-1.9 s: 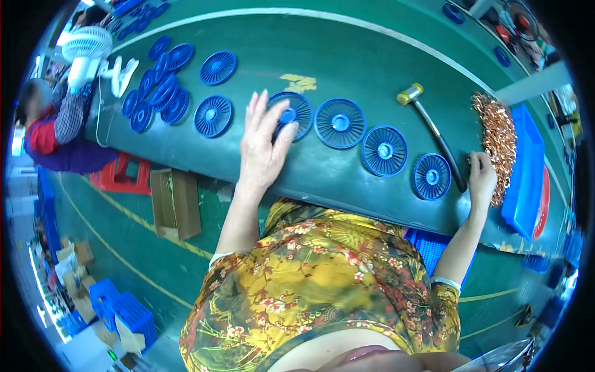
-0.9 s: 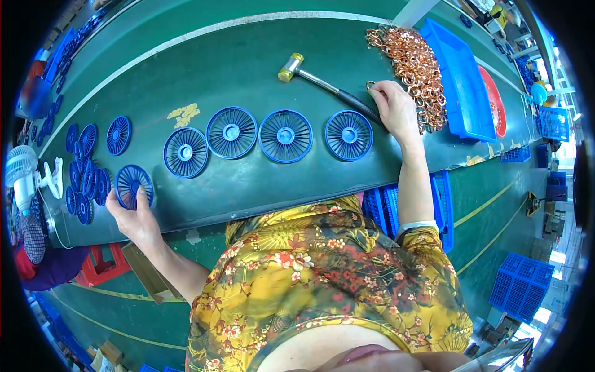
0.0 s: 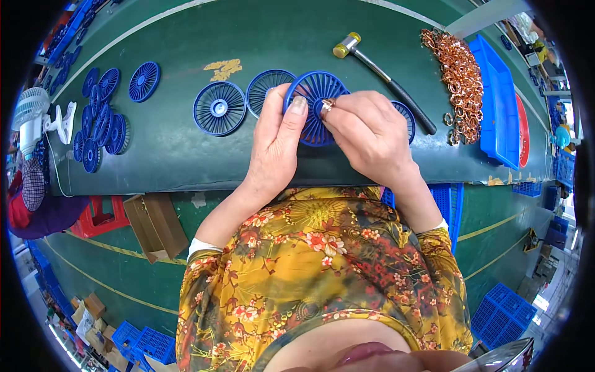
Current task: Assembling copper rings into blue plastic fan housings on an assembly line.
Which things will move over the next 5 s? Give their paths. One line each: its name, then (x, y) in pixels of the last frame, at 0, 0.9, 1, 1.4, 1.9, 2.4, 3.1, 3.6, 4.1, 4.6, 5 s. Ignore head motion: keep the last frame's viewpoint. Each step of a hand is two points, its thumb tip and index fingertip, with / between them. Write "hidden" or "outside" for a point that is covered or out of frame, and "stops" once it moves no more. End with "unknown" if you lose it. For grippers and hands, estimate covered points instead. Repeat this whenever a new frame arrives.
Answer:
round blue fan grille: (318, 109) (314, 149) (313, 143) (182, 112) (175, 117) (169, 128) (188, 131) (170, 112) (181, 116) stops
round blue fan grille: (144, 81) (144, 81) (144, 81) (144, 81) (144, 81) (144, 81) (144, 81) (144, 81) (149, 75) (143, 85) (294, 88)
small copper ring: (326, 108) (315, 155) (315, 150) (187, 112) (179, 116) (176, 125) (190, 129) hidden hidden hidden hidden
small copper ring: hidden hidden hidden hidden hidden hidden hidden hidden hidden (424, 102) (334, 124)
left hand: (296, 100)/(307, 92) (308, 143)/(306, 119) (308, 141)/(305, 116) (190, 117)/(168, 108) (169, 120)/(162, 111) (154, 139)/(156, 120) (166, 137)/(175, 116) (186, 122)/(172, 109) (158, 74)/(132, 65) (146, 78)/(131, 77) (247, 73)/(263, 67)
right hand: (334, 125)/(333, 114) (324, 167)/(319, 142) (323, 162)/(317, 138) (433, 106)/(444, 101) (442, 95)/(442, 97) (435, 98)/(442, 104) (435, 97)/(442, 105) (436, 99)/(440, 104) (438, 97)/(441, 94) (414, 110)/(427, 110) (332, 136)/(348, 134)

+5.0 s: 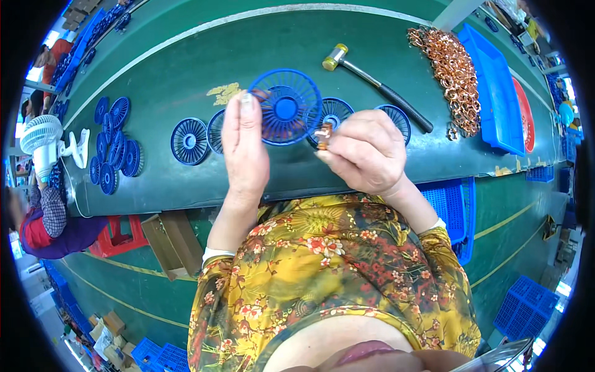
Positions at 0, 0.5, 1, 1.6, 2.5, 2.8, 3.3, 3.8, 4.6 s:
yellow-headed mallet with black grip: (370, 79) (370, 79) (370, 79) (385, 85) (468, 147) (431, 153) (383, 182) (367, 161) (387, 135)
round blue fan grille: (392, 125) (392, 125) (392, 125) (392, 125) (384, 127) (383, 126) (396, 104) stops
round blue fan grille: (331, 122) (331, 122) (331, 122) (331, 122) (331, 122) (331, 122) (329, 122) (343, 124) (343, 94)
round blue fan grille: (276, 111) (276, 111) (276, 111) (276, 111) (276, 111) (276, 111) (276, 111) (276, 111) (298, 122)
round blue fan grille: (284, 107) (306, 110) (306, 142) (159, 151) stops
small copper ring: (324, 136) (316, 111) (309, 145) hidden hidden hidden hidden hidden hidden
left hand: (242, 98)/(256, 90) (301, 128)/(289, 109) (306, 139)/(300, 110) (165, 156)/(159, 147) (382, 149)/(391, 90) (380, 149)/(383, 87) (335, 150)/(350, 81) (343, 155)/(343, 78) (309, 154)/(303, 83)
right hand: (324, 147)/(336, 143) (310, 122)/(319, 116) (309, 162)/(302, 131) (426, 123)/(424, 107) (457, 208)/(455, 181) (439, 209)/(440, 186) (419, 215)/(414, 196) (406, 200)/(402, 177) (417, 185)/(409, 162)

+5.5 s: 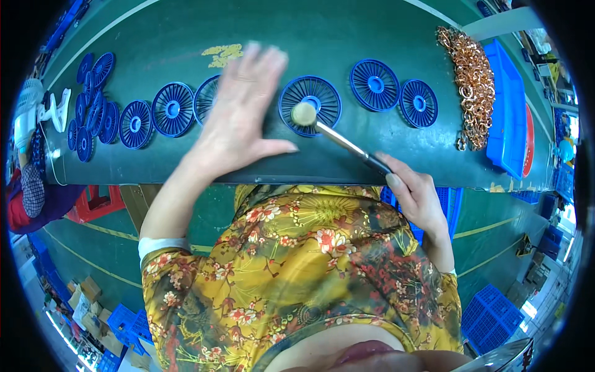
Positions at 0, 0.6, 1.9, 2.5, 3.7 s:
yellow-headed mallet with black grip: (342, 141) (317, 141) (252, 130) (254, 88) outside
round blue fan grille: (418, 103) (418, 103) (418, 103) (418, 103) (388, 3)
round blue fan grille: (375, 85) (375, 85) (375, 85) (375, 85) outside
round blue fan grille: (310, 106) (310, 106) (310, 106) (310, 106) outside
round blue fan grille: (214, 100) (263, 115) (287, 70) (287, 70) outside
round blue fan grille: (174, 109) (174, 109) (174, 109) (174, 109) outside
round blue fan grille: (136, 124) (136, 124) (136, 124) (190, 131) (309, 28)
left hand: (285, 141)/(276, 54) (280, 142)/(249, 62) (221, 140)/(172, 85) (221, 146)/(161, 103) (318, 52)/(325, 18)
right hand: (387, 177)/(380, 156) (370, 169)/(359, 151) (320, 147)/(308, 129) (323, 143)/(307, 117) (342, 30)/(354, 21)

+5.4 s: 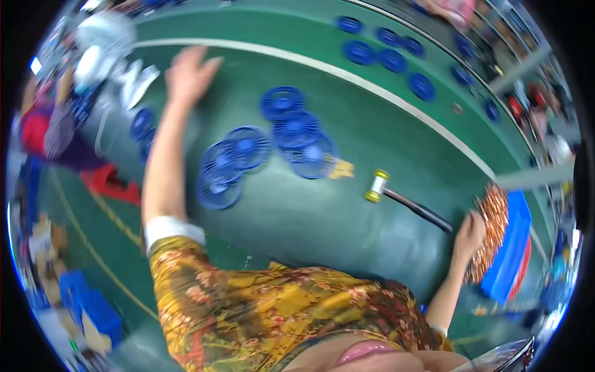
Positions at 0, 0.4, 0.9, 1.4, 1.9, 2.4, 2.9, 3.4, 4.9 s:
round blue fan grille: (283, 103) (283, 103) (283, 103) (288, 105) (276, 96) (391, 211) (407, 236) (405, 278) (418, 264)
round blue fan grille: hidden hidden (196, 110) (218, 113) stops
round blue fan grille: hidden hidden (190, 154) (204, 156) (223, 158) (251, 161) stops
small copper ring: hidden hidden (462, 157) (463, 178) (462, 205) (436, 251) (413, 242) (402, 285) hidden
small copper ring: hidden hidden hidden hidden hidden (462, 277) (462, 277) (462, 277) (460, 248)
left hand: (218, 61)/(207, 47) (187, 92)/(182, 80) (199, 125)/(193, 107) (301, 141)/(294, 104) (284, 105)/(277, 89) (381, 202)/(385, 199) (398, 248)/(399, 228) (404, 281)/(411, 255) (353, 187)/(351, 148)
right hand: (470, 218)/(473, 213) (466, 132)/(471, 125) (463, 155)/(461, 148) (449, 187)/(455, 182) (459, 212)/(461, 209) (428, 258)/(439, 260) (406, 245)/(413, 246) (404, 286)/(410, 272) (458, 252)/(459, 251)

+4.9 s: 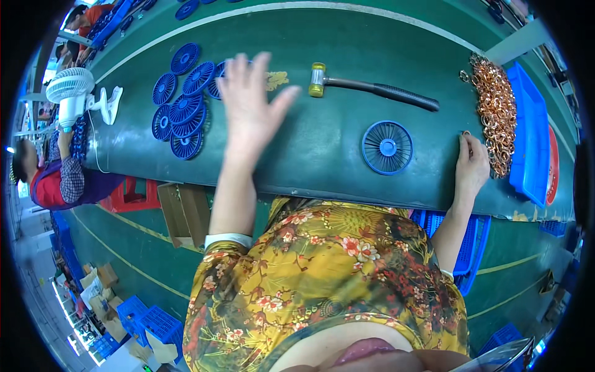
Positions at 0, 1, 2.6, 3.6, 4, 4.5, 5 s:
round blue fan grille: hidden (227, 85) (356, 174) (338, 135) (346, 121) stops
round blue fan grille: (221, 81) (221, 81) (221, 81) (221, 81) (221, 81) (220, 88) (329, 111)
small copper ring: (465, 135) (433, 133) hidden hidden hidden hidden hidden
small copper ring: (464, 147) (464, 147) (464, 147) (464, 147) (462, 136) (459, 123) (404, 138)
left hand: (294, 92)/(269, 57) (240, 88)/(212, 64) (348, 181)/(356, 136) (337, 147)/(329, 118) (310, 122)/(303, 86) (239, 78)/(214, 56) (295, 96)/(299, 102)
right hand: (464, 139)/(465, 138) (428, 138)/(433, 141) (348, 191)/(350, 161) (359, 133)/(366, 110) (460, 134)/(461, 138) (449, 128)/(452, 129) (393, 148)/(403, 146)

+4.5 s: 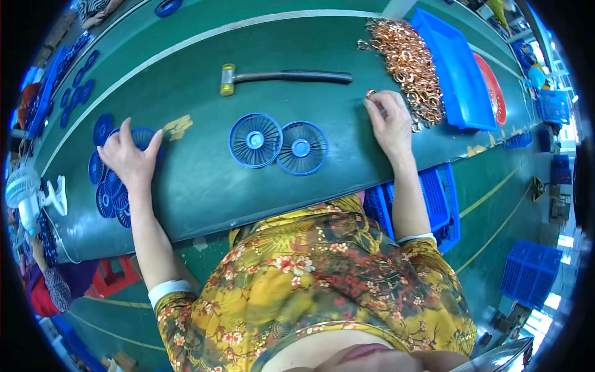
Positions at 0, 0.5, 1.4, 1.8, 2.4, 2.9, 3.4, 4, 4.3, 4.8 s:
round blue fan grille: (144, 149) (236, 138) (289, 187) (276, 166) (215, 135) stops
round blue fan grille: (117, 144) (117, 144) (117, 144) (117, 144) (117, 144) (117, 144) (130, 144) (250, 150) (248, 141) (253, 164)
small copper ring: (372, 95) (300, 140) (296, 195) (286, 172) hidden hidden hidden hidden hidden hidden
small copper ring: hidden hidden hidden hidden (395, 108) (374, 110) (337, 114) (258, 151) (260, 142) (259, 169)
left hand: (159, 132)/(131, 120) (203, 135)/(211, 138) (282, 189)/(271, 151) (273, 180)/(266, 155) (154, 168)/(118, 170) (106, 170)/(91, 165) (135, 139)/(107, 134) (225, 146)/(235, 140) (247, 156)/(235, 147) (248, 161)/(241, 137)
right hand: (368, 102)/(373, 102) (310, 147)/(316, 143) (289, 199)/(275, 189) (339, 148)/(344, 117) (399, 103)/(401, 104) (391, 107)/(396, 110) (331, 127)/(340, 121) (272, 162)/(268, 157) (265, 158)/(264, 149) (267, 176)/(256, 151)

